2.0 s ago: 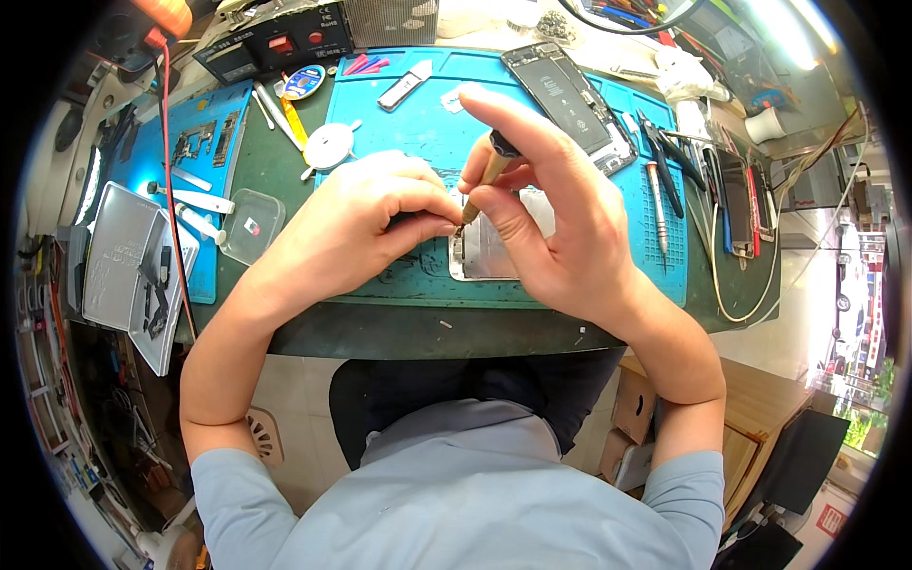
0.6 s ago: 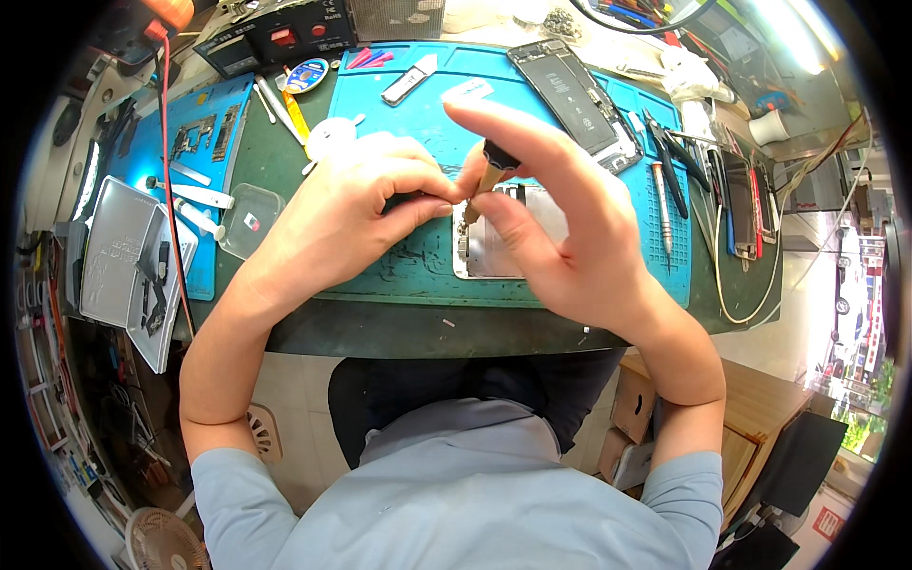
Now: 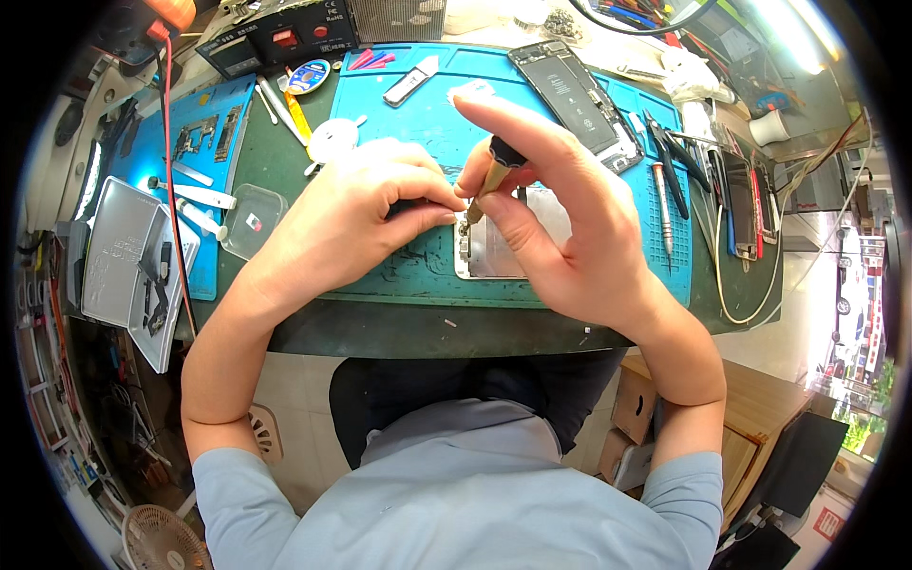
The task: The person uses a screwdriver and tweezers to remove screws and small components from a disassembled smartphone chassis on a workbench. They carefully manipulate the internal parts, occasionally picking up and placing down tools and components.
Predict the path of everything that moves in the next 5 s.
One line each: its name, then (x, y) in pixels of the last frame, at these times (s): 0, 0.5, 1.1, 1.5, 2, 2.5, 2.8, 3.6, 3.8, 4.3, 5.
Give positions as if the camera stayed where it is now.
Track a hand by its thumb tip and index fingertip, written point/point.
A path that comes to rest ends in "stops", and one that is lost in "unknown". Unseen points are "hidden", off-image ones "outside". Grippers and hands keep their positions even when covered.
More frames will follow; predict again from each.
gold screwdriver with black cap: (490, 178) (510, 173) (485, 189) (479, 208) (485, 197) (481, 203) (481, 200) (497, 209) (489, 210) (486, 212) (482, 231)
left hand: (445, 223)/(447, 204) (446, 233)/(450, 211) (445, 242)/(449, 220) (439, 232)/(442, 213) (442, 228)/(440, 213) (443, 235)/(436, 218) (439, 239)/(440, 216) (440, 241)/(440, 222) (445, 240)/(443, 225) (440, 240)/(438, 226) (447, 231)/(446, 212)
right hand: (490, 196)/(460, 102) (499, 186)/(492, 78) (484, 202)/(449, 125) (466, 240)/(448, 161) (472, 220)/(450, 138) (488, 212)/(446, 131) (486, 210)/(444, 128) (495, 216)/(464, 123) (492, 216)/(448, 133) (491, 223)/(441, 150) (479, 245)/(439, 186)

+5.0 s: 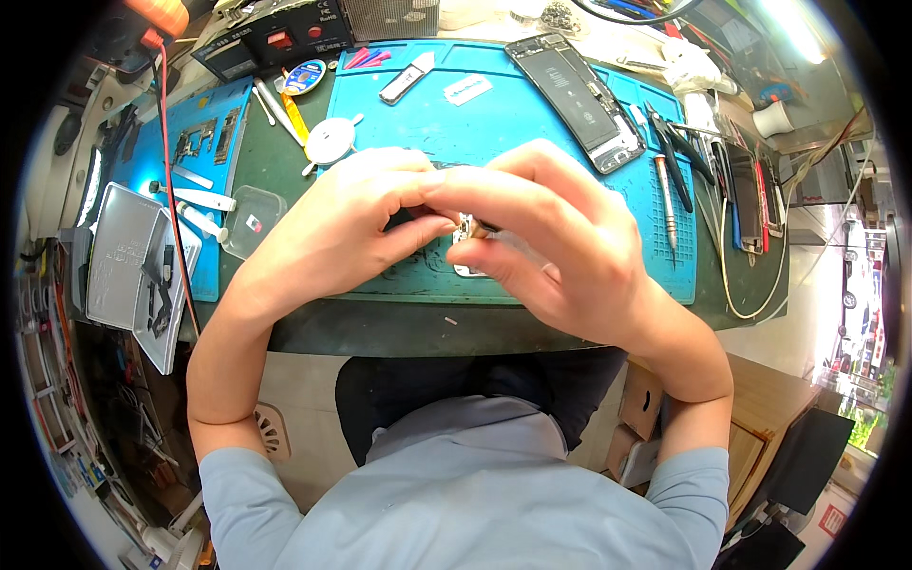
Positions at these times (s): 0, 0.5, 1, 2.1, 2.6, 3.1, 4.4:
gold screwdriver with black cap: (479, 228) (471, 239) (481, 220) (546, 156) (559, 150) (569, 139) (611, 86)
left hand: (446, 229)/(445, 209) (443, 228)/(437, 213) (443, 234)/(438, 218) (445, 215)/(444, 197) (172, 228)/(169, 221) (175, 235)/(173, 225) (443, 250)/(472, 178)
right hand: (477, 242)/(433, 184) (470, 244)/(433, 167) (469, 248)/(437, 157) (553, 159)/(582, 56) (556, 157)/(582, 66) (560, 145)/(579, 59) (599, 88)/(627, 21)

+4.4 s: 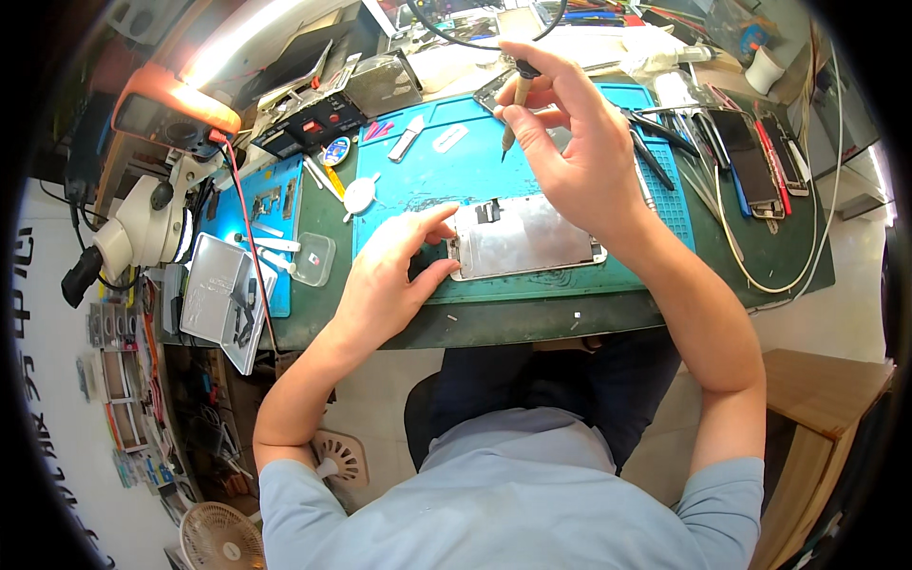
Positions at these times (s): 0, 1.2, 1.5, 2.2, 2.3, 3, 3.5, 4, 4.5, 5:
gold screwdriver with black cap: (517, 103) (535, 90) (551, 78) (582, 54) (587, 49) (581, 47) (587, 38) (693, 177) (691, 217) (691, 217)
left hand: (452, 267)/(456, 206) (227, 279)/(221, 262) (313, 250)/(308, 219) (580, 260)/(592, 207) (588, 252)/(602, 208) (573, 222)/(589, 194) (579, 247)/(598, 195) (574, 232)/(601, 193) (573, 247)/(590, 189) (560, 268)/(593, 194)
right hand: (513, 108)/(502, 47) (533, 91)/(522, 28) (547, 77)/(547, 16) (563, 71)/(546, 25) (566, 61)/(550, 17) (560, 61)/(543, 19) (572, 55)/(561, 27) (684, 185)/(689, 161) (726, 185)/(730, 185) (735, 207)/(732, 190)

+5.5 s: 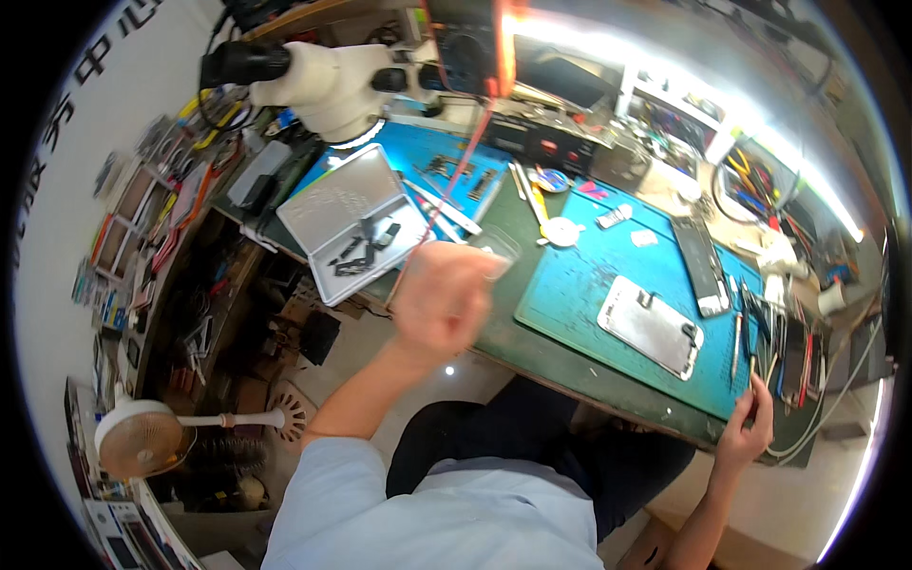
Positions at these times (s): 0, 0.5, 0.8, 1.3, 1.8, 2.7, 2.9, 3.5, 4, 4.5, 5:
hinged plastic case with green label: (352, 225) (372, 238) (379, 247) (354, 231) (343, 237) (359, 227) (361, 232) (378, 225) stops
left hand: (472, 278)/(482, 260) (317, 249)/(310, 230) (335, 284)/(329, 257) (303, 230)/(284, 206) (293, 233)/(271, 207) (318, 261)/(286, 220) (326, 265)/(291, 224) (326, 266)/(291, 226) (295, 254)/(291, 248) (279, 264)/(296, 276) (346, 180)/(334, 159)
right hand: (749, 393)/(755, 377) (751, 394)/(759, 378) (751, 395)/(758, 380) (739, 395)/(742, 382) (725, 397)/(735, 384) (751, 413)/(767, 400) (753, 413)/(765, 400) (794, 425)/(804, 413) (787, 403)/(797, 392) (799, 399)/(810, 388) (794, 403)/(805, 394)

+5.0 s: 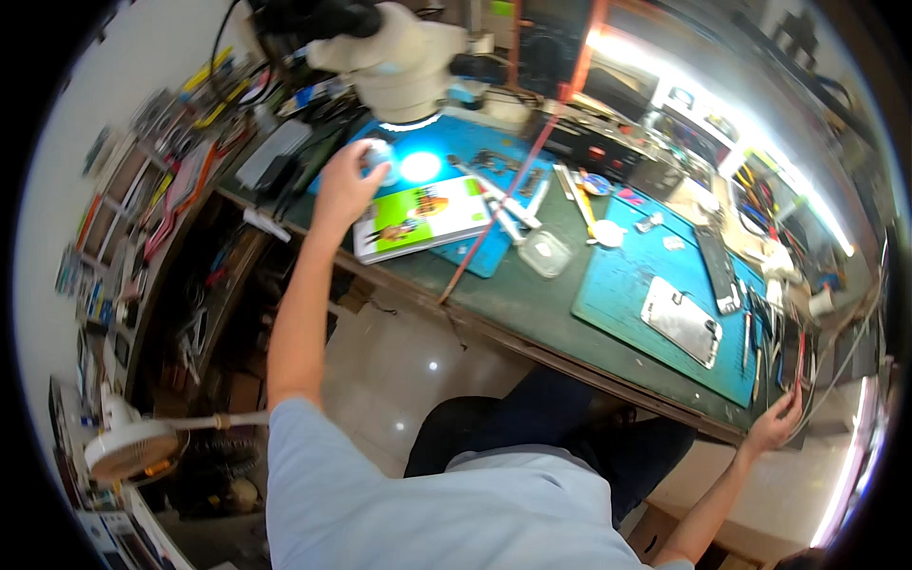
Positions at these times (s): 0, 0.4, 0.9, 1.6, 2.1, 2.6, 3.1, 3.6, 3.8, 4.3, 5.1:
small translucent squeeze bottle: (376, 160) (602, 249) (638, 279) stops
left hand: (388, 165)/(374, 142) (595, 265)/(606, 206) (461, 203)/(459, 184) (361, 101)/(359, 95) (360, 105)/(357, 98) (364, 106)/(361, 97) (317, 135)/(313, 120) (278, 196)/(273, 192) (385, 264)/(382, 237) (673, 381)/(669, 373) (694, 380)/(707, 370)
right hand: (791, 396)/(800, 388) (787, 401)/(796, 391) (785, 411)/(794, 401) (782, 420)/(789, 414) (781, 415)/(788, 408) (779, 413)/(787, 406) (780, 414)/(787, 407) (779, 409)/(789, 401) (790, 391)/(798, 384) (791, 386)/(796, 387) unknown

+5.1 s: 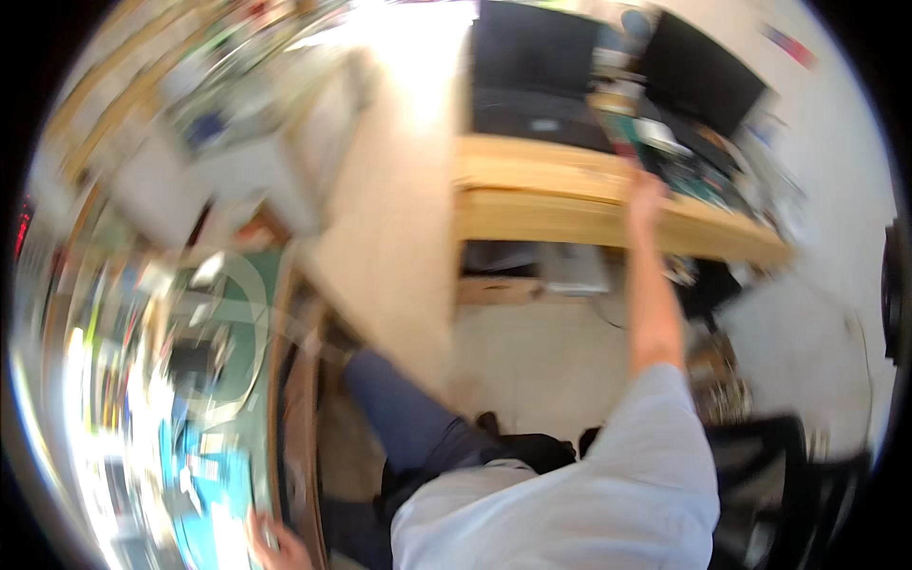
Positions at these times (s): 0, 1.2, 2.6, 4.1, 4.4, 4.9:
black phone screen panel: (192, 363) (192, 363) (204, 314) (200, 351) stops
left hand: (268, 510)/(253, 501) (297, 568)/(282, 554) outside/(284, 559) (287, 569)/(283, 556) (287, 569)/(282, 556) unknown
right hand: (654, 173)/(651, 177) (240, 400)/(226, 394) (231, 323)/(224, 275) (177, 334)/(173, 313) (178, 310)/(170, 292) (188, 305)/(183, 283)

